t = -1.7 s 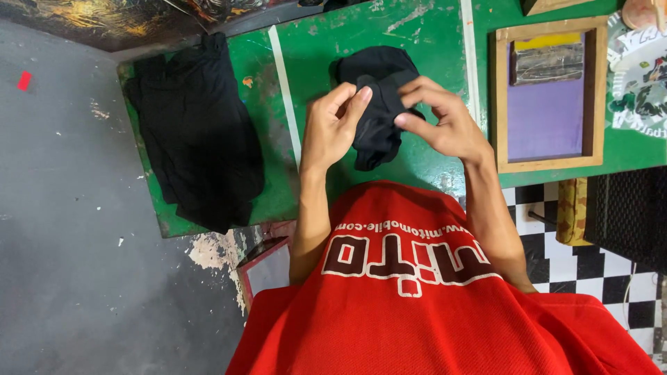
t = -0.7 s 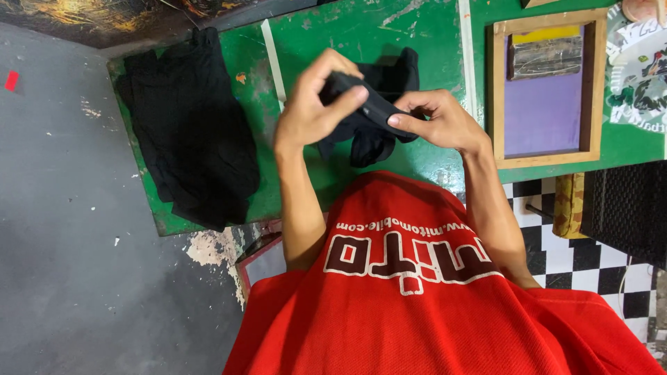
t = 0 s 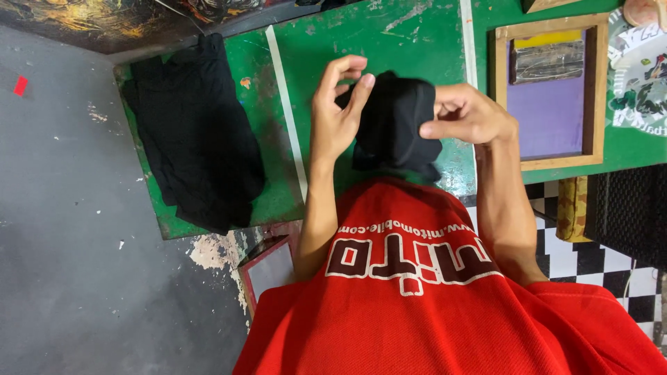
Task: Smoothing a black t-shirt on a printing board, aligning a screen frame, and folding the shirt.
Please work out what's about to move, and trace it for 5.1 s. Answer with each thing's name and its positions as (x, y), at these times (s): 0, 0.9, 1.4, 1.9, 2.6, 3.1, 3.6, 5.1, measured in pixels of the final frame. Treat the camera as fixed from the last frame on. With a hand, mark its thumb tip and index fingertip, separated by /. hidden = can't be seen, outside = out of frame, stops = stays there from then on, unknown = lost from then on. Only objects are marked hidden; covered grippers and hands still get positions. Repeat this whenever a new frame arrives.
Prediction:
black t-shirt with white lettering: (396, 125) (390, 97) (390, 114) (385, 97) (381, 99) (385, 106) (385, 117) (390, 106)
left hand: (372, 81)/(367, 66) (392, 134)/(361, 123) (354, 98)/(372, 91) (365, 100)/(362, 81) (334, 110)/(298, 80) (335, 132)/(347, 113) (356, 117)/(360, 119) (388, 142)/(391, 126)
right hand: (422, 137)/(408, 125) (444, 43)/(473, 73) (434, 110)/(388, 157) (386, 100)/(394, 78) (409, 115)/(421, 108) (424, 134)/(423, 113) (424, 105)/(401, 119) (387, 138)/(382, 132)

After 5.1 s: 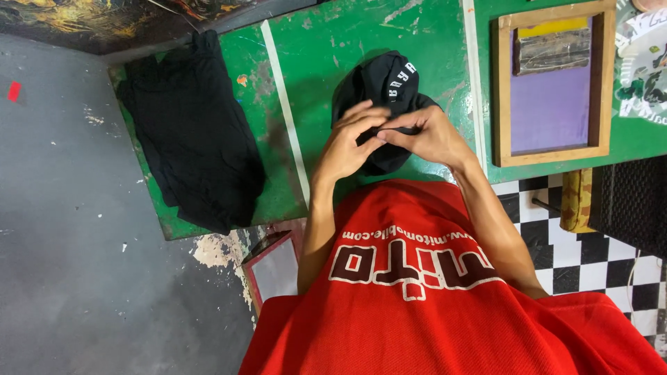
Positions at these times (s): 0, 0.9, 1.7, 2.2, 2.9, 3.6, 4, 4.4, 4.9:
black t-shirt with white lettering: (384, 104) (377, 108) (387, 97) (382, 109) (381, 114) (392, 125) (375, 138) (397, 124) (375, 132)
left hand: (383, 140)/(386, 125) (377, 139)/(375, 125) (394, 133)/(400, 133) (372, 136)/(371, 86) (369, 105)/(388, 94) (379, 139)/(378, 121) (361, 113)/(370, 109) (370, 117)/(367, 103) (338, 138)/(342, 122)
right hand: (382, 137)/(376, 131) (394, 119)/(389, 112) (399, 109)/(422, 100) (407, 113)/(395, 91) (379, 124)/(376, 117) (386, 130)/(380, 124) (387, 132)/(383, 133) (454, 71)/(458, 76) (410, 113)/(408, 112)

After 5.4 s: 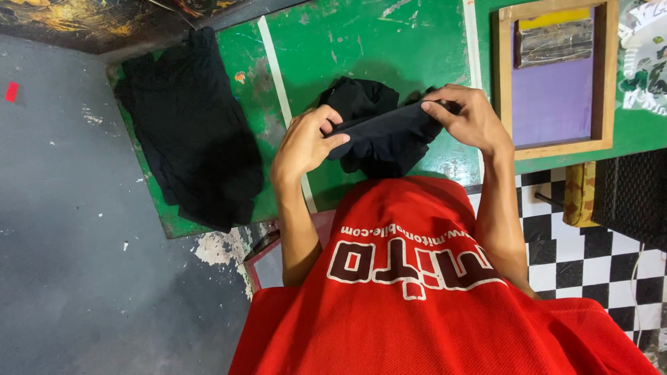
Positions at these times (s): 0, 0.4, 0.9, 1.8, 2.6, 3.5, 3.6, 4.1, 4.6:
left hand: (343, 139)/(341, 120) (371, 138)/(375, 132) (362, 133)/(366, 131) (372, 128)/(378, 110) (366, 127)/(368, 132) (381, 130)/(375, 117) (378, 129)/(379, 127) (372, 132)/(374, 127) (368, 126)/(372, 128)
right hand: (424, 106)/(419, 104) (376, 134)/(370, 119) (388, 133)/(387, 126) (371, 147)/(366, 133) (387, 133)/(386, 130) (387, 132)/(386, 128) (386, 134)/(385, 129) (395, 130)/(393, 126) (399, 129)/(400, 125)

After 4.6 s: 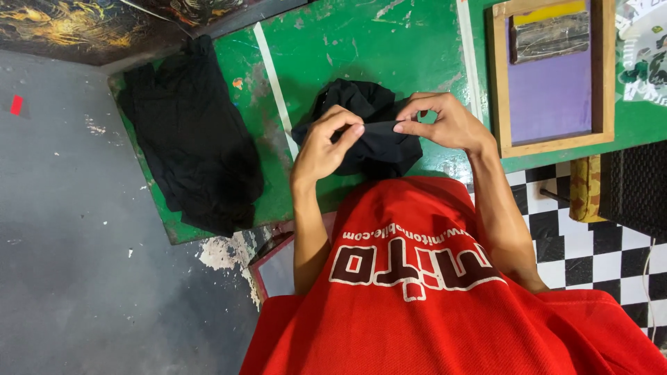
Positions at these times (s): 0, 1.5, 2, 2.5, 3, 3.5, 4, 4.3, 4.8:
black t-shirt with white lettering: (371, 127) (358, 125) (363, 136) (367, 140) (366, 140) (370, 140) (364, 131) (369, 137) (362, 128)
left hand: (363, 127)/(367, 129) (361, 129)/(361, 124) (360, 145)/(362, 145) (356, 145)/(355, 150) (344, 153)/(341, 147) (355, 159)/(356, 147) (379, 168)/(379, 149) (362, 162)/(358, 159) (380, 164)/(376, 147)
right hand: (395, 129)/(396, 125) (390, 144)/(389, 147) (395, 152)/(396, 156) (398, 152)/(398, 155) (392, 150)/(395, 153) (394, 152)/(393, 152) (391, 154)/(392, 154) (402, 151)/(404, 152) (391, 156)/(392, 157)

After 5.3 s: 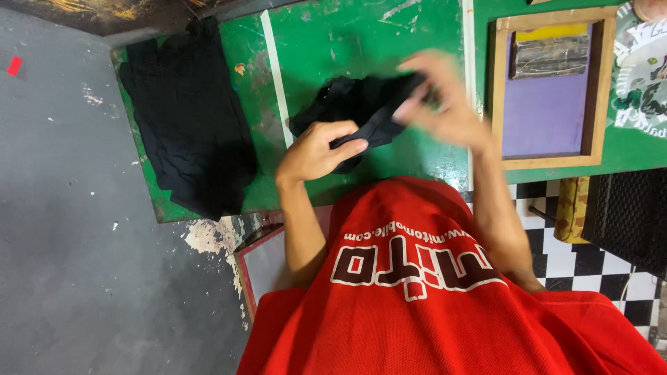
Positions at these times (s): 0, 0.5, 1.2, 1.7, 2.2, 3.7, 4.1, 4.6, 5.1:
black t-shirt with white lettering: (360, 112) (362, 110) (370, 109) (373, 104) (375, 106) (369, 111) (375, 119) (367, 115) (373, 113)
left hand: (362, 142)/(337, 148) (362, 142)/(335, 149) (358, 133)/(357, 139) (373, 136)/(373, 138) (369, 131)/(370, 132) (373, 131)/(374, 132) (358, 131)/(359, 135) (368, 133)/(367, 137) (375, 129)/(368, 136)
right hand: (406, 105)/(407, 73) (410, 92)/(412, 62) (435, 98)/(437, 89) (388, 132)/(384, 127) (394, 128)/(395, 124) (379, 144)/(371, 106) (425, 109)/(424, 110) (382, 134)/(379, 128) (405, 137)/(396, 107)

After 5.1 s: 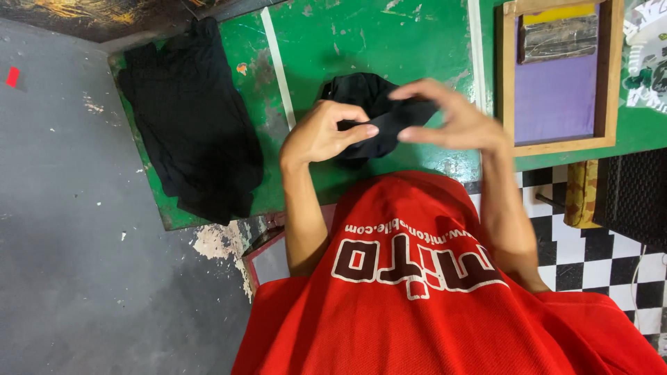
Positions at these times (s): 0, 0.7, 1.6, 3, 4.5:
black t-shirt with white lettering: (372, 112) (372, 116) (373, 115) (376, 100) (392, 97)
left hand: (374, 129)/(368, 135) (378, 135)/(377, 134) (376, 122)/(374, 95) (377, 101)/(371, 101) (399, 109)/(394, 112)
right hand: (405, 136)/(395, 106) (387, 142)/(379, 119) (385, 116)/(394, 112) (423, 94)/(427, 91) (466, 57)/(466, 60)

